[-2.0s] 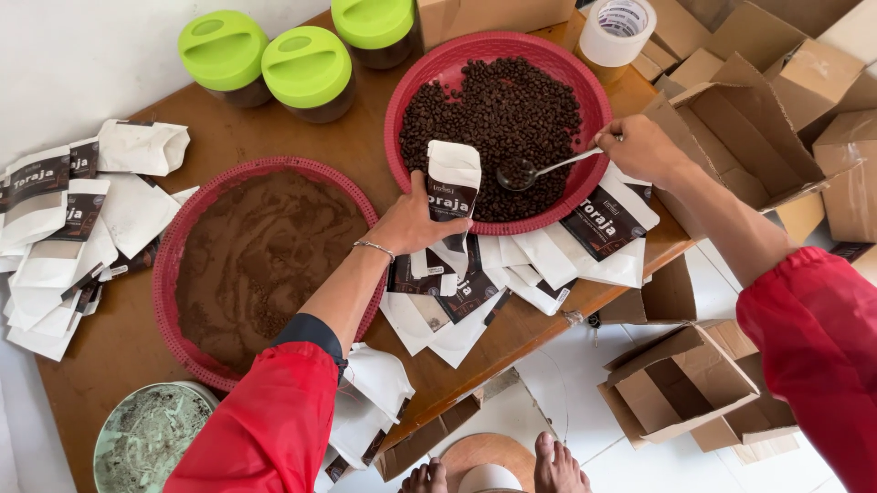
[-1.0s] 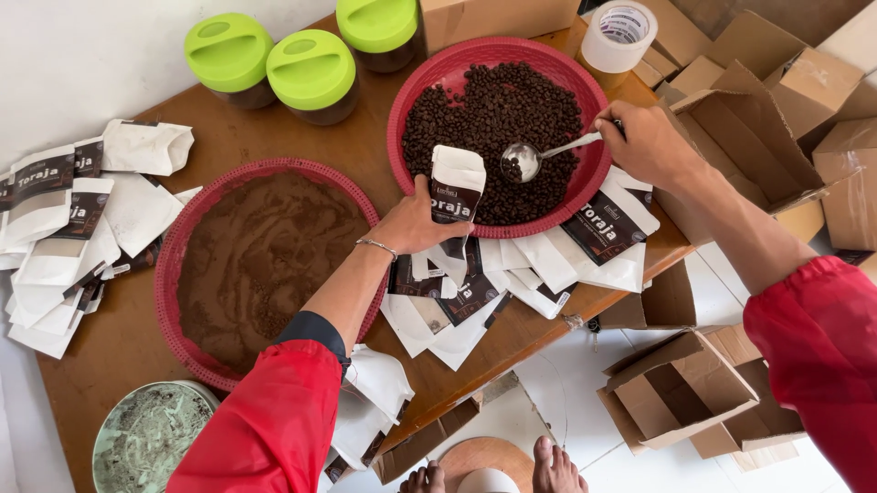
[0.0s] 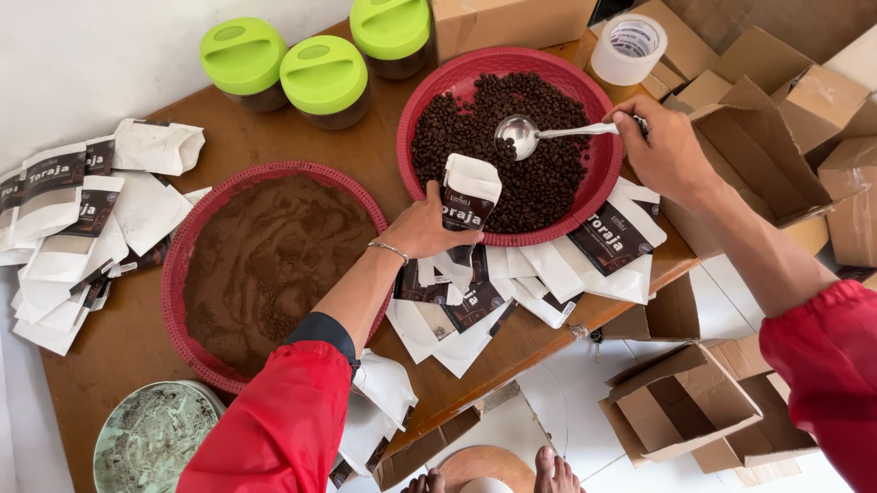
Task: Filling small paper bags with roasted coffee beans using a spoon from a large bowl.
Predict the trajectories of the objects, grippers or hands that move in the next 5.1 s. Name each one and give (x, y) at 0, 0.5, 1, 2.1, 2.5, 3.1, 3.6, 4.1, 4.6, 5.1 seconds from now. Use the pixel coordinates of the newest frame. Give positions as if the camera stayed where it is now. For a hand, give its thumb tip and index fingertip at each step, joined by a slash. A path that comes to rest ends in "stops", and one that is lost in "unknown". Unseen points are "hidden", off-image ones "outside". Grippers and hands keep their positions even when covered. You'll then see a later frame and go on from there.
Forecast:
white and black Toraja paper bag: (469, 196) (471, 194) (471, 193) (462, 165) (468, 193) (460, 200) (467, 190) (466, 191) (475, 180) (459, 185)
metal spoon: (554, 133) (554, 119) (538, 130) (626, 53) (627, 129) (608, 134) (600, 109) (577, 113) (539, 125) (539, 103)
left hand: (486, 237)/(444, 198) (487, 236)/(444, 197) (484, 236)/(443, 199) (468, 222)/(428, 155) (475, 246)/(446, 182) (471, 249)/(441, 195) (479, 235)/(442, 182) (473, 234)/(437, 183) (486, 224)/(443, 180) (473, 225)/(431, 184)
right hand: (618, 119)/(611, 119) (620, 110)/(611, 111) (606, 116)/(595, 120) (694, 56)/(683, 44) (659, 141)/(661, 135) (649, 135)/(641, 136) (649, 119)/(635, 114) (631, 118)/(612, 114) (605, 128)/(587, 124) (597, 119)/(584, 110)

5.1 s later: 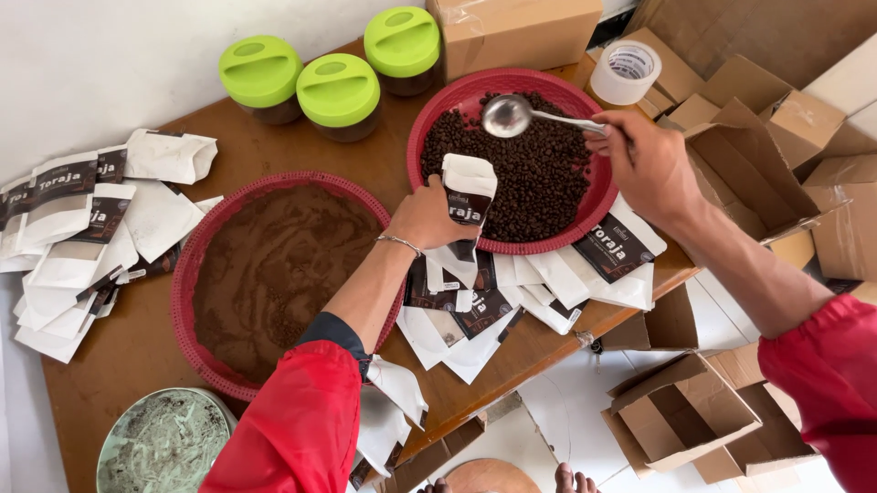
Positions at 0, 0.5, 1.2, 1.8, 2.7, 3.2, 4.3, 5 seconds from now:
metal spoon: (547, 116) (557, 201) (562, 199) (563, 195) (522, 145) (552, 200) (536, 208) (529, 207)
right hand: (602, 132)/(589, 123) (609, 189)/(596, 193) (617, 189)/(604, 193) (618, 184)/(606, 189) (586, 153)/(571, 144) (608, 177)/(596, 185) (585, 183)/(576, 191) (586, 202)/(577, 208)

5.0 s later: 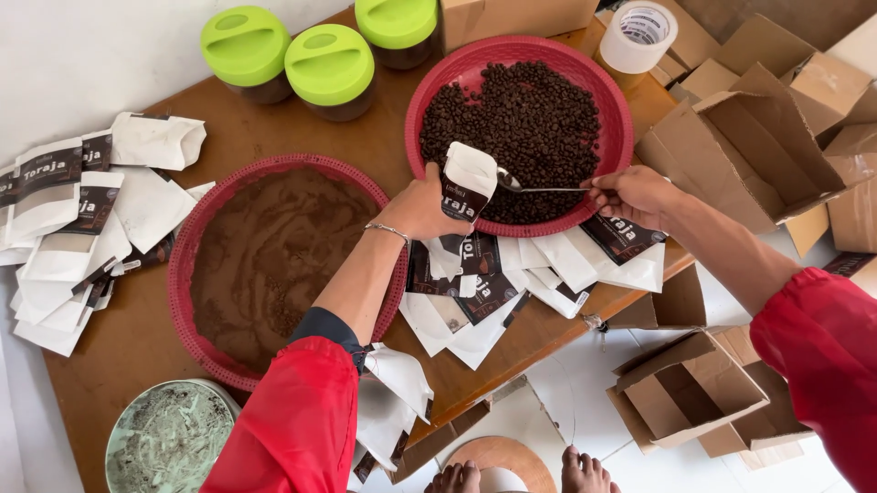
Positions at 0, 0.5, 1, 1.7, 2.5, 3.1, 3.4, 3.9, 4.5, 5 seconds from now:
white and black Toraja paper bag: (467, 183) (450, 171) (450, 170) (453, 176) (452, 179) (466, 177) (468, 175) (442, 160) (452, 166) (457, 171)
metal spoon: (536, 189) (539, 192) (518, 188) (532, 179) (539, 174) (538, 119) (516, 127) (555, 133) (520, 170) (545, 157)
left hand: (474, 230)/(439, 180) (465, 217)/(425, 173) (463, 220)/(422, 176) (463, 226)/(424, 174) (462, 229)/(424, 176) (476, 226)/(433, 165) (485, 218)/(439, 170) (467, 202)/(414, 160) (471, 210)/(425, 167) (470, 217)/(426, 172)
right hand: (596, 182)/(586, 189) (597, 179)/(590, 186) (570, 173)/(562, 178) (589, 163)/(578, 168) (597, 155)/(587, 161) (620, 100)/(598, 116) (587, 132)/(571, 125) (604, 139)/(597, 133) (555, 170)/(553, 167) (599, 145)/(581, 150)

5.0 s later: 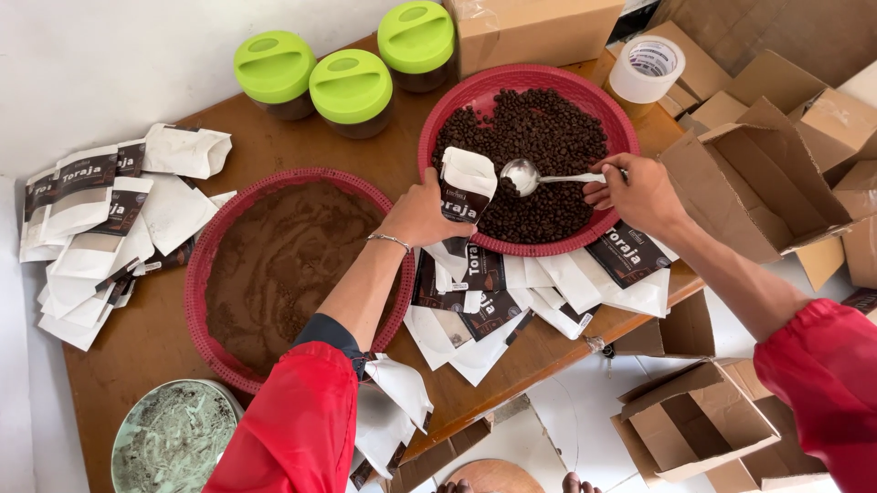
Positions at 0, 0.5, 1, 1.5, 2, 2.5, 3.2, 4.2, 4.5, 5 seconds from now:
white and black Toraja paper bag: (466, 188) (466, 190) (469, 196) (473, 198) (471, 201) (455, 177) (458, 183) (462, 190) (472, 194) (485, 193)
metal spoon: (552, 178) (548, 181) (554, 170) (555, 159) (552, 163) (526, 211) (531, 205) (548, 165) (551, 151) (547, 145)
right hand: (605, 168)/(588, 172) (610, 178)/(595, 183) (619, 161)/(602, 165) (621, 156)/(601, 156) (610, 166)/(594, 162) (581, 196)/(569, 202) (586, 188)/(577, 193) (612, 150)/(597, 154) (624, 135)/(606, 141) (618, 134)/(599, 138)

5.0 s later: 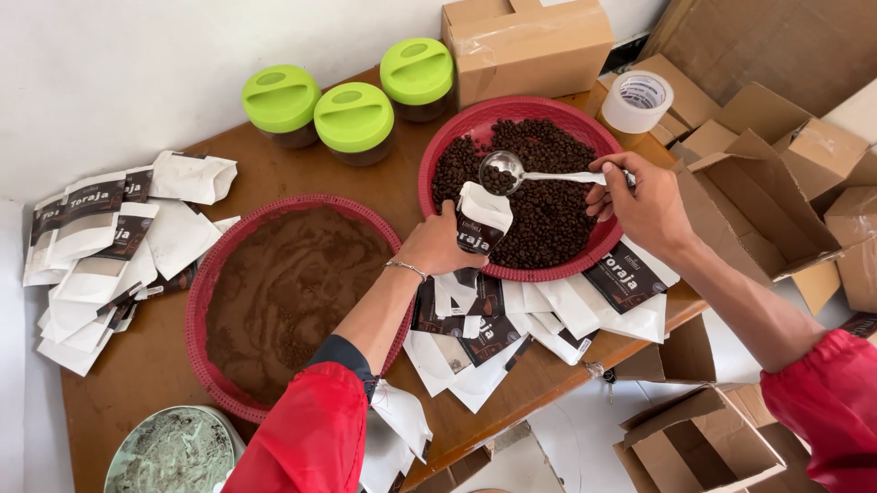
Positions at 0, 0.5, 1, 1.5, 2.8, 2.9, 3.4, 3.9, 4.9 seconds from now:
metal spoon: (543, 175) (566, 167) (565, 166) (551, 169) (568, 196) (564, 200) (564, 207) (554, 211) (557, 232)
right hand: (611, 166)/(592, 169) (629, 161)/(612, 165) (627, 164)/(613, 166) (621, 164)/(602, 165) (606, 228)/(594, 220) (604, 238)/(587, 228) (587, 249)/(572, 233) (580, 251)/(569, 236) (600, 229)/(599, 206)

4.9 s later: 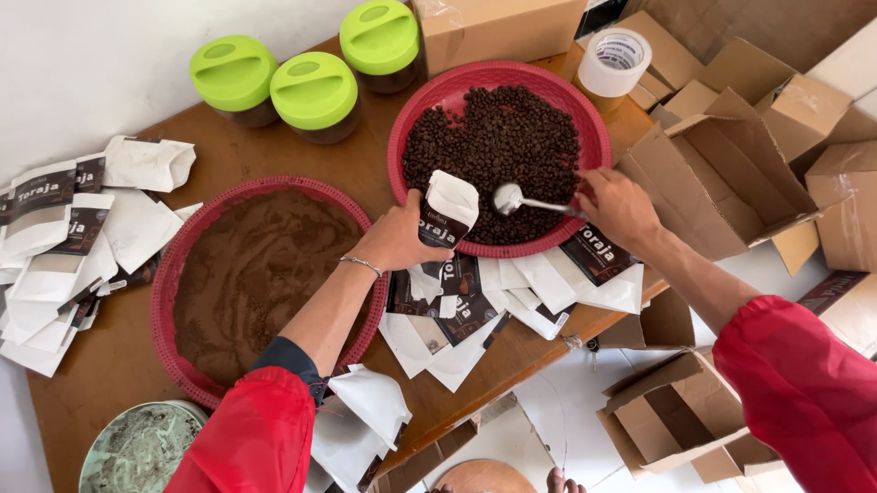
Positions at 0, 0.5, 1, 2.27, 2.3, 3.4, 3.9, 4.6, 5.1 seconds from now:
white and black Toraja paper bag: (447, 211) (443, 209) (439, 227) (420, 235) (418, 235) (429, 238) (431, 238) stops
metal spoon: (536, 204) (525, 213) (546, 150) (547, 149) (544, 144) (509, 91) (483, 103) (451, 117) (478, 120)
left hand: (456, 257)/(423, 205) (449, 253)/(419, 204) (439, 262)/(424, 209) (428, 267)/(416, 234) (427, 268)/(415, 235) (435, 266)/(421, 240) (436, 267)/(419, 244) (440, 274)/(418, 255) (442, 274)/(418, 254)
right hand: (579, 200)/(578, 176) (554, 236)/(560, 224) (575, 186)/(585, 179) (567, 162)/(569, 173) (567, 155)/(570, 166) (537, 126)/(531, 99) (529, 123)/(510, 109) (482, 145)/(476, 126) (509, 148)/(522, 140)

